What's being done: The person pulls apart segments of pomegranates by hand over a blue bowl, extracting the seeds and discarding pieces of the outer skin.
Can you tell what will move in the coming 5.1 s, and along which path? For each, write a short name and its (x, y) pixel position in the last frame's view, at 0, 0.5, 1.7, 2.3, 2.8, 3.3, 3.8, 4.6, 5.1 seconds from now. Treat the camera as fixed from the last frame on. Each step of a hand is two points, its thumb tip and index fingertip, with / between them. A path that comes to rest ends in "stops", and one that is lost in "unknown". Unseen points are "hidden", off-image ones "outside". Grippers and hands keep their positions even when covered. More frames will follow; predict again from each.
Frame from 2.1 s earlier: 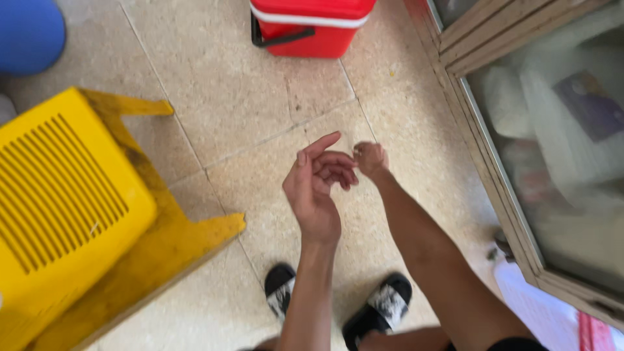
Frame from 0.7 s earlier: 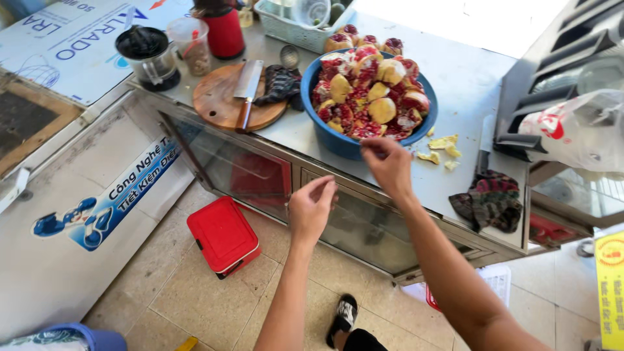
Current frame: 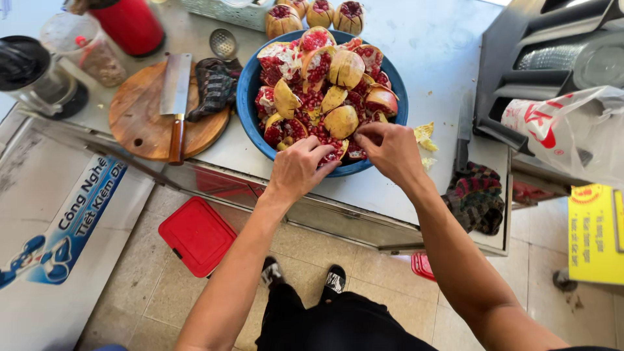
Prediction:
small pomegranate segment: (332, 151) (330, 142) (343, 116) (345, 80) (341, 78) (339, 88) (334, 91) stops
left hand: (337, 163)/(330, 150) (331, 148)/(318, 141) (324, 114)/(325, 112) (332, 77)/(332, 72) (329, 80)/(327, 74) (332, 91)/(329, 84) (333, 94)/(329, 88) (328, 89)/(325, 86) (329, 85)/(324, 85)
right hand: (358, 137)/(360, 130) (337, 159)/(341, 146) (359, 107)/(360, 96) (355, 76)/(353, 69) (349, 85)/(351, 65) (339, 97)/(341, 75) (341, 96)/(341, 82) (349, 94)/(346, 87) (352, 94)/(351, 87)

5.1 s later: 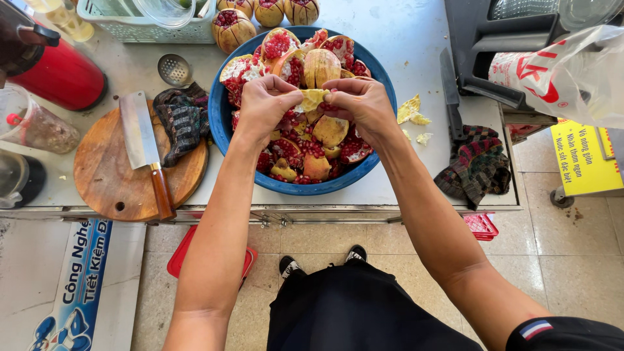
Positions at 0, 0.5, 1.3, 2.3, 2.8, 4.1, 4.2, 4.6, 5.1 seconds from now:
small pomegranate segment: (311, 99) (314, 100) (309, 95) (299, 86) (297, 89) (307, 98) stops
left hand: (302, 92)/(296, 92) (303, 91)/(295, 94) (303, 97)/(300, 81) (301, 81)/(298, 77) (292, 81)/(289, 74) (305, 83)/(312, 79) (300, 83)/(307, 80) (304, 82)/(308, 85) (310, 85)/(310, 79)
right hand: (329, 95)/(325, 87) (337, 95)/(330, 90) (322, 102)/(324, 87) (310, 100)/(311, 86) (308, 94)/(310, 86) (328, 80)/(320, 85) (328, 81)/(321, 84) (320, 83)/(315, 86) (323, 80)/(317, 87)

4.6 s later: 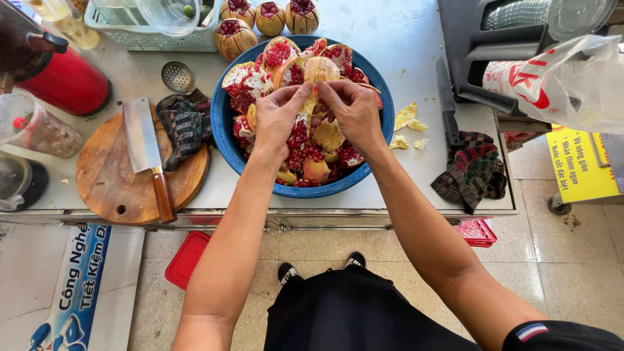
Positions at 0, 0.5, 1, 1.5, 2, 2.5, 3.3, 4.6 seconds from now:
small pomegranate segment: (308, 101) (311, 102) (302, 101) (301, 102) (308, 97) (319, 87) (306, 95) (306, 104)
left hand: (307, 86)/(310, 89) (312, 88)/(312, 83) (309, 104)/(304, 90) (307, 104)/(302, 90) (296, 92)/(306, 84) (314, 102)/(309, 88) (297, 88)/(300, 94) (311, 103)/(311, 98)
right hand: (322, 87)/(317, 90) (325, 84)/(318, 91) (317, 97)/(316, 88) (318, 99)/(314, 93) (317, 96)/(316, 87) (318, 92)/(318, 95) (323, 92)/(334, 58) (312, 93)/(309, 92)

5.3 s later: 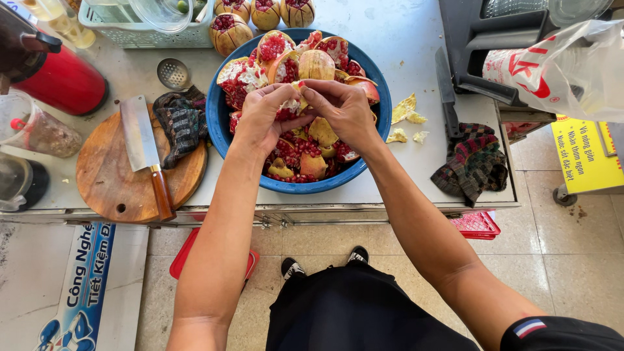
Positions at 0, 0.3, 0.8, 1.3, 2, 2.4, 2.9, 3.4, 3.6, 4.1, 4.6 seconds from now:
yellow piece of pomegranate peel: hidden hidden hidden hidden (316, 92) (367, 65) (386, 90) (405, 114) stops
left hand: (293, 89)/(295, 91) (301, 96)/(301, 94) (288, 94)/(285, 79) (292, 103)/(279, 62) (301, 110)/(304, 81) (297, 107)/(301, 77) (301, 106)/(299, 85) (305, 112)/(304, 86) (299, 105)/(286, 72) (299, 109)/(295, 91) (299, 107)/(292, 92)
right hand: (309, 94)/(304, 84) (310, 91)/(302, 86) (314, 91)/(308, 77) (299, 97)/(292, 72) (327, 82)/(328, 73) (383, 67)/(383, 64) (395, 77)/(396, 69) (316, 85)/(317, 90) (315, 84)/(314, 85) (315, 89)/(308, 85) (311, 88)/(305, 101)

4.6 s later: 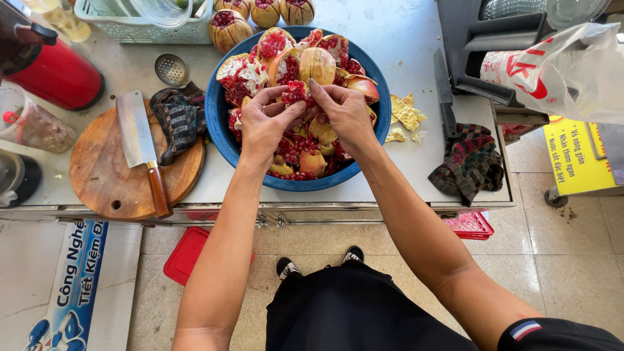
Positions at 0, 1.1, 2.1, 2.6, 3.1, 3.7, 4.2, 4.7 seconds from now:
left hand: (301, 103)/(294, 88) (302, 114)/(298, 95) (291, 95)/(292, 89) (286, 90)/(284, 84) (292, 93)/(288, 85) (293, 91)/(294, 87) (291, 89)/(293, 84) (297, 96)/(296, 88)

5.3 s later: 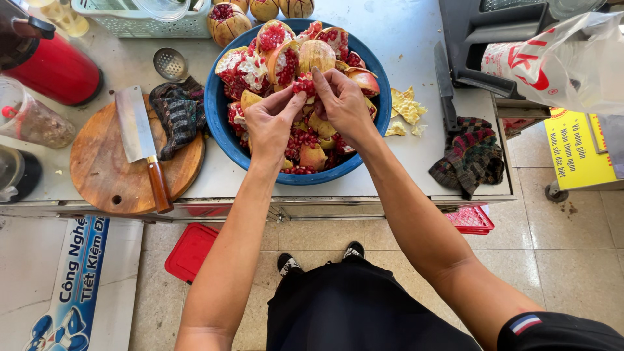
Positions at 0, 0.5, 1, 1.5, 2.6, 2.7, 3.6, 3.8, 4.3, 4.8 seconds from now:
small pomegranate segment: (303, 86) (299, 83) (299, 84) (289, 92) (297, 90) (298, 92) (307, 105) (308, 105) (297, 93) (295, 98)
left hand: (302, 96)/(298, 83) (299, 91)/(295, 81) (297, 91)/(292, 80) (278, 79)/(279, 83) (298, 93)/(294, 75) (298, 95)/(292, 77) (301, 98)/(305, 93) (302, 100)/(305, 94) (294, 93)/(292, 79) (279, 89)/(294, 85)
right hand: (314, 75)/(312, 91) (310, 78)/(305, 88) (314, 77)/(310, 94) (310, 85)/(308, 81) (303, 87)/(303, 74) (304, 87)/(304, 76) (307, 91)/(307, 82) (308, 88)/(308, 82) (322, 80)/(311, 83) (310, 91)/(304, 76)

